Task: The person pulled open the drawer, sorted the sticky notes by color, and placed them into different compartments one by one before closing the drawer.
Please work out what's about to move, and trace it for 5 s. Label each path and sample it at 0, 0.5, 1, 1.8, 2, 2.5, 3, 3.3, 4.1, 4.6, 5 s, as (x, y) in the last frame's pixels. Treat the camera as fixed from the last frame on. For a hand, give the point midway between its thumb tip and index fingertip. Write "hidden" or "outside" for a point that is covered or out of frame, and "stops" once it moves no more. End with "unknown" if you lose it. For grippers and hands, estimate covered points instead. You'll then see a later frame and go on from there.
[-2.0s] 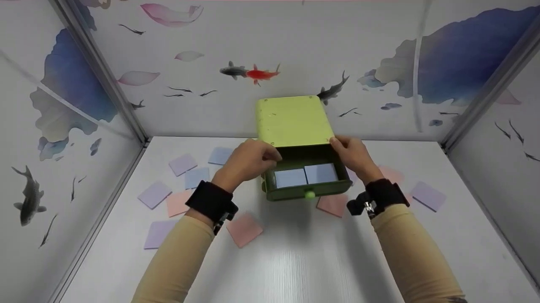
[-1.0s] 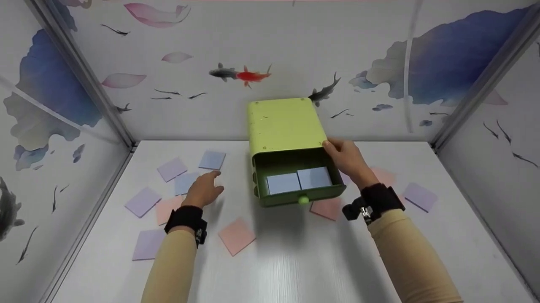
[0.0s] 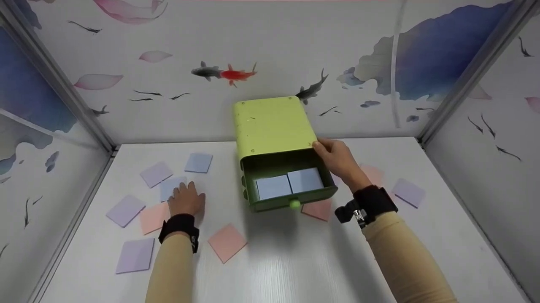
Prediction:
blue sticky note pad: (172, 188) (181, 186) (194, 189) (200, 195) (201, 194) (197, 187) (203, 173) (206, 168) (230, 158) (264, 166) (273, 179)
left hand: (201, 190) (194, 189) (201, 193) (198, 191) (199, 185) (200, 177) (205, 162) (208, 156) (232, 144) (268, 153) (280, 165)

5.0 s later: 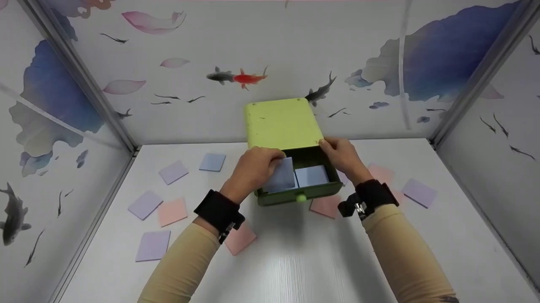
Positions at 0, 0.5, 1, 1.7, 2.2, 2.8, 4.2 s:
left hand: (287, 161) (291, 167) (291, 171) (284, 170) (245, 157) (225, 183) (232, 177)

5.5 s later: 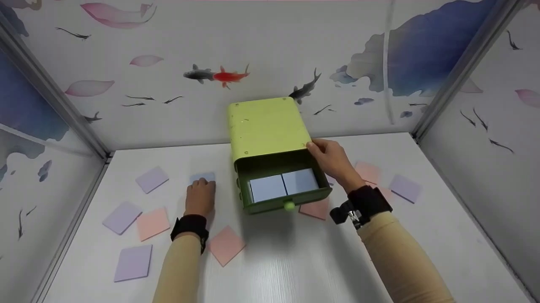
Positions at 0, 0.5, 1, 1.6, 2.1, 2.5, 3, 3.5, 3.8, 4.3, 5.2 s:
blue sticky note pad: (202, 181) (208, 192) (211, 195) (209, 195) (205, 183) (207, 172) (208, 156) (232, 154) (253, 165) (271, 184) (272, 190)
left hand: (217, 189) (215, 187) (215, 191) (212, 183) (209, 172) (208, 162) (208, 144) (231, 139) (255, 147) (279, 163) (276, 174)

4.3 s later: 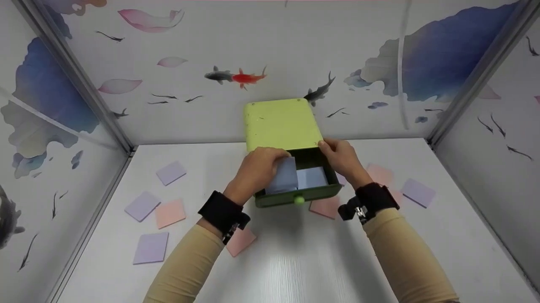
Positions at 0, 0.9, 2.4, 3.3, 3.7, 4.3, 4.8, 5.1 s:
blue sticky note pad: (283, 173) (283, 180) (270, 175) (270, 175) (270, 175) (270, 175) hidden hidden
dark green drawer with knob: (295, 181) (295, 181) (295, 181) (294, 178) (292, 173) (290, 167) (289, 163) (288, 162)
left hand: (291, 159) (287, 170) (296, 218) (299, 207) (295, 200) (294, 190) (294, 181) (292, 175)

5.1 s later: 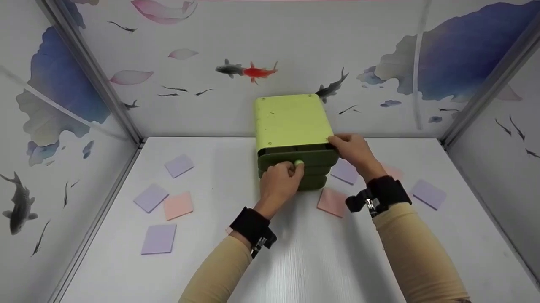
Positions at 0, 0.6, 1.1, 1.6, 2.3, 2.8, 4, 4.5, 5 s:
dark green drawer with knob: (302, 173) (302, 173) (302, 173) (294, 170) (294, 170) (293, 170) (293, 186) (293, 191) (294, 193)
left hand: (302, 172) (303, 163) (300, 162) (298, 183) (300, 179) (297, 181) (297, 210) (296, 221) (296, 225)

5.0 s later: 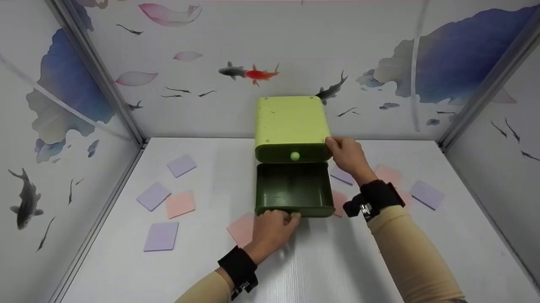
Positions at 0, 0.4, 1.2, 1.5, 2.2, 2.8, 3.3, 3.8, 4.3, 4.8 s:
left hand: (296, 222) (296, 223) (294, 217) (288, 209) (255, 164) (263, 141) stops
right hand: (331, 147) (330, 146) (330, 146) (330, 146) (342, 174) (337, 195) (337, 202) (342, 199) (346, 193) (352, 189)

